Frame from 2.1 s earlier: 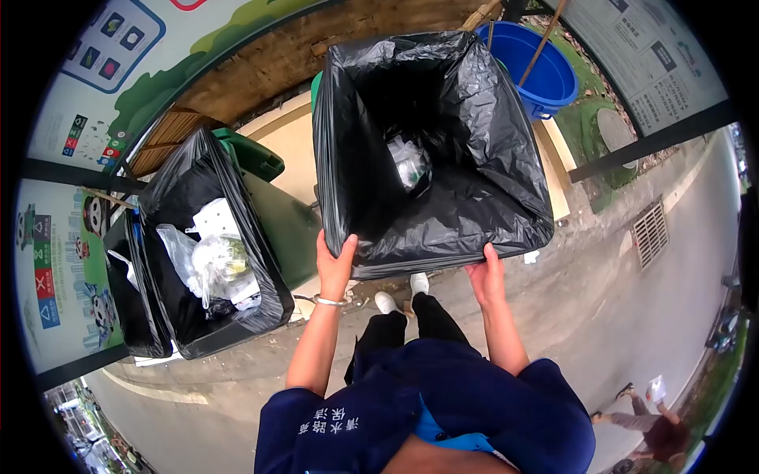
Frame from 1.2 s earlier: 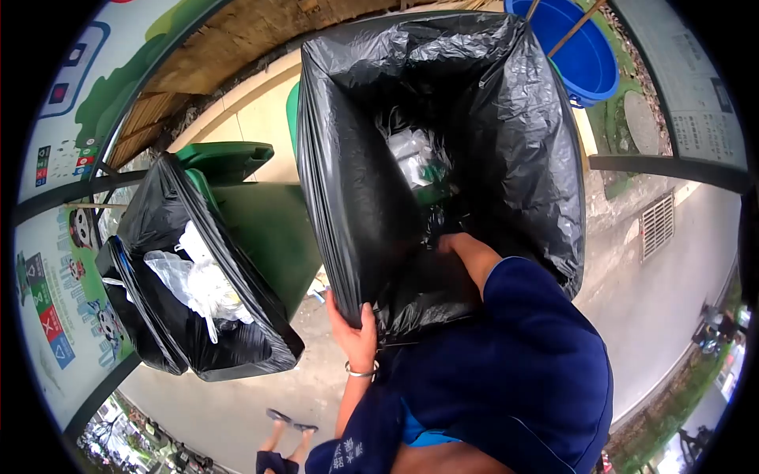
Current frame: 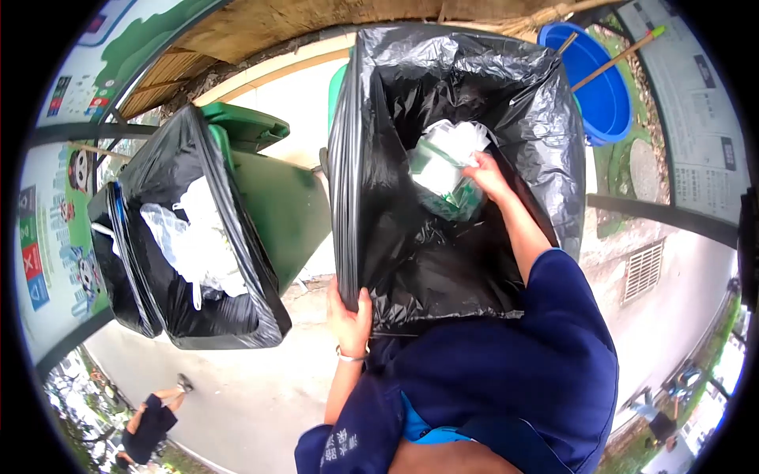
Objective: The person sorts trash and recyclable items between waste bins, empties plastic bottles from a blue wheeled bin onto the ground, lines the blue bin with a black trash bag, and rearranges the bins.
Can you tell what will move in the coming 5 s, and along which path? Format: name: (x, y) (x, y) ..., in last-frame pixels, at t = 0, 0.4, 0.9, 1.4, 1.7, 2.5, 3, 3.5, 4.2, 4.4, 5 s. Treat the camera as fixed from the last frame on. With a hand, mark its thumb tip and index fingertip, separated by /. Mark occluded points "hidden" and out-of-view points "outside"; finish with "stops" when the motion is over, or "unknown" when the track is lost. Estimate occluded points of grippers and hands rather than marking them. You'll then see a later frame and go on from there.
green wheeled bin with black liner: (453, 184) (397, 223) stops
clear trash bag with green print: (449, 169) (464, 172) (269, 266) (131, 310) (142, 309) (142, 295) (144, 367) (141, 374) (148, 373) (145, 374) (161, 364)
left hand: (364, 292)/(336, 279) (353, 319)/(320, 296) (313, 372)/(301, 372) (344, 393)/(339, 396) (374, 397)/(374, 399) (348, 384)/(348, 386) (261, 383)/(262, 380) (150, 369)/(143, 366) (143, 346)/(139, 342) (140, 346)/(132, 346) (147, 337)/(144, 339)
right hand: (464, 173)/(459, 159) (589, 148)/(579, 102) unknown

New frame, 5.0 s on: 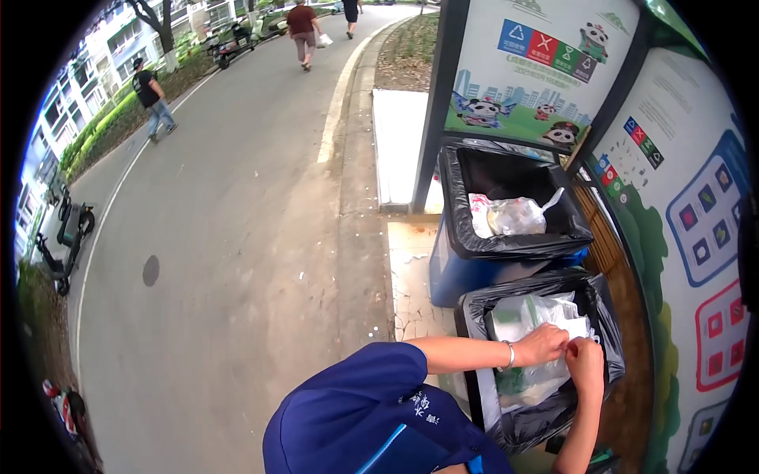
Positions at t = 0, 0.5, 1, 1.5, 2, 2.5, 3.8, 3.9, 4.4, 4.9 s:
clear trash bag with green print: (531, 353) (534, 347) (538, 359) (527, 355) (521, 357) (566, 353) (560, 364) (553, 370) (572, 383) (553, 378)
green and white cardboard box: hidden hidden hidden hidden hidden hidden (589, 383) (589, 383) (589, 383) (583, 409)
left hand: (559, 350)/(560, 344) (572, 362)/(572, 356) (565, 386)/(564, 384) (558, 381)/(553, 378) (549, 371)/(543, 367) (554, 358)/(567, 350) (506, 351)/(523, 330) (495, 362)/(504, 346) (576, 364)/(587, 357) (544, 402)/(555, 394)
right hand: (571, 348)/(574, 345) (581, 362)/(586, 358) (576, 388)/(579, 389) (562, 391)/(572, 387) (565, 370)/(568, 369) (604, 372)/(619, 369) (566, 405)/(593, 384) (565, 417)/(579, 407) (606, 439)/(606, 440) (577, 462)/(581, 461)

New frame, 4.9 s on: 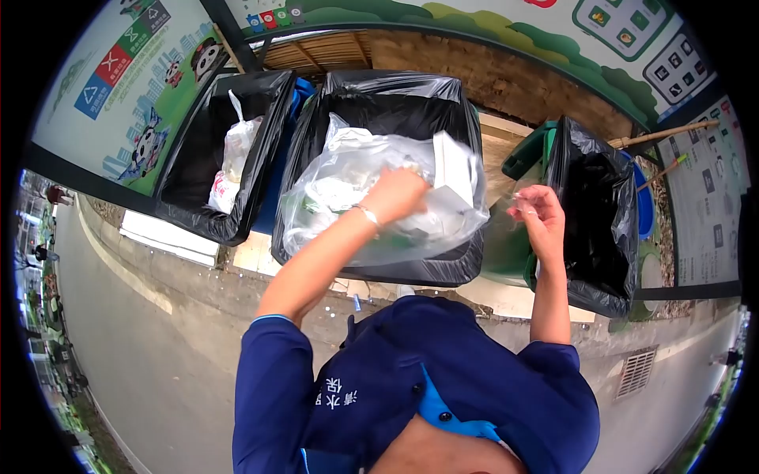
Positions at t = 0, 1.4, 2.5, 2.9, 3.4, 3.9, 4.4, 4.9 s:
clear trash bag with green print: (382, 201) (395, 177) (395, 177) (395, 177) (395, 177) (395, 177) (395, 198) (386, 206)
green and white cardboard box: (448, 172) (182, 260) (223, 313) (226, 330) (257, 345) (272, 343) (255, 311) (254, 342)
green and white cardboard box: (326, 201) (336, 188) (430, 90) (196, 211) (231, 282) (257, 259) (208, 344) (215, 361)
left hand: (420, 210)/(419, 190) (182, 319)/(174, 310) (206, 343)/(203, 340) (218, 332)/(173, 304) (254, 347)/(226, 328) (269, 341)/(250, 327) (246, 357)/(235, 347) (245, 367)/(241, 366)
right hand: (524, 202)/(525, 195) (380, 177)/(375, 170) (512, 60)/(514, 54) (229, 172)/(228, 155) (267, 287)/(251, 268) (279, 241)/(269, 229) (446, 235)/(430, 180) (430, 203)/(424, 200)

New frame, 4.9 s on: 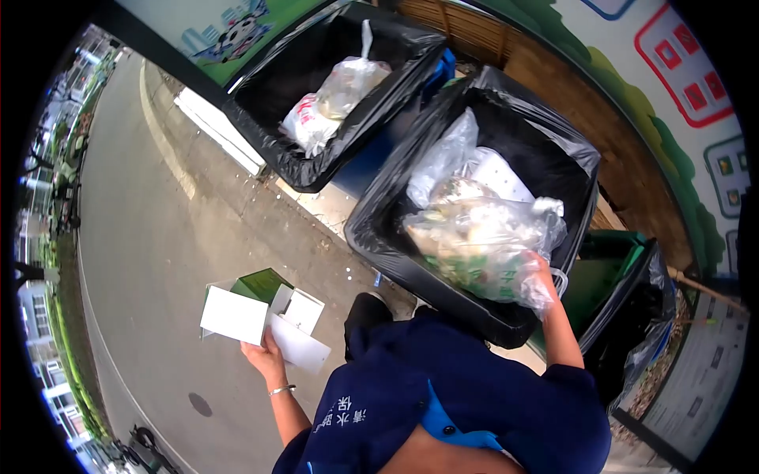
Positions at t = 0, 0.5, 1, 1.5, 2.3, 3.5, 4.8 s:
clear trash bag with green print: (486, 246) (495, 127) (330, 23) (273, 106) (282, 98) stops
green and white cardboard box: (285, 310) (244, 266) (212, 253) (240, 261) (270, 201) stops
green and white cardboard box: (234, 313) (193, 244) (158, 241) (188, 238) (256, 168) stops
small clear bag of food scraps: (460, 192) (460, 192) (460, 192) (460, 200) (459, 213) (335, 90) hidden
white perforated foam tray: (496, 178) (496, 178) (496, 178) (496, 178) (496, 178) (485, 215) (333, 82)
left hand: (264, 330)/(259, 326) (229, 273)/(224, 269) (201, 267)/(194, 259) (224, 259)/(221, 265) (238, 189)/(234, 185) (291, 192)/(291, 167) (340, 130)/(338, 99)
right hand: (521, 262)/(517, 256) (619, 113)/(623, 76) outside (319, 130)/(322, 107) (466, 255)/(499, 224) (462, 172)/(500, 164) (368, 161)/(377, 131)

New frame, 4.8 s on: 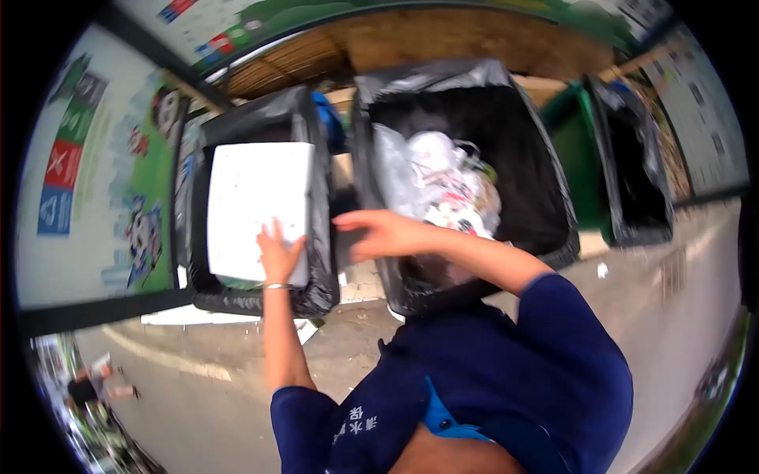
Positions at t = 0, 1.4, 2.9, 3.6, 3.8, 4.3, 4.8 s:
white perforated foam tray: (259, 211) (268, 199) (268, 190) stops
translucent white plastic bag: (395, 168) (442, 198) (487, 30) (282, 242) (298, 241) stops
small black trash bag: (433, 241) (433, 241) (400, 120) (203, 262) (213, 246) (233, 243) (234, 249)
bunch of white plastic trash bags: (448, 184) (448, 184) (448, 184) (448, 184) (448, 184) (463, 199) (463, 217)
left hand: (301, 239)/(274, 219) (304, 232)/(297, 205) (310, 309)/(295, 290) (252, 251)/(226, 231) (284, 252)/(264, 225) (295, 263)/(267, 245) (286, 265)/(262, 256)
right hand: (360, 252)/(340, 222) (454, 226)/(440, 221) (486, 52)/(457, 41) (293, 273)/(280, 250) (337, 202)/(328, 180) (466, 177)/(470, 157) (436, 234)/(425, 223)

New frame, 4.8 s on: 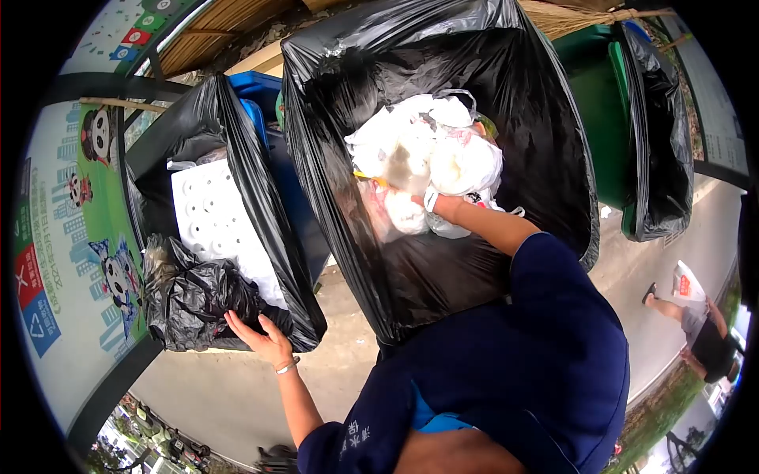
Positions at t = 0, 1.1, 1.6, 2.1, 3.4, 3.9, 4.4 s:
bunch of white plastic trash bags: (457, 168) (474, 226) (129, 391) (198, 206) (189, 219) stops
clear plastic bag of mixed waste: (394, 166) (394, 166) (394, 166) (394, 166) (424, 190) (409, 204) (253, 246)
left hand: (258, 316)/(230, 312) (260, 326)/(230, 321) (260, 341)/(226, 337) (257, 363)/(225, 361) (269, 322)/(251, 312) (271, 322)/(253, 312) (268, 334)/(249, 326)
right hand: (426, 212)/(411, 198) (524, 229)/(518, 212) (68, 400)/(58, 385) (241, 236)/(232, 220) (416, 248)/(404, 235) (393, 265)/(387, 239) (132, 311)/(115, 129)

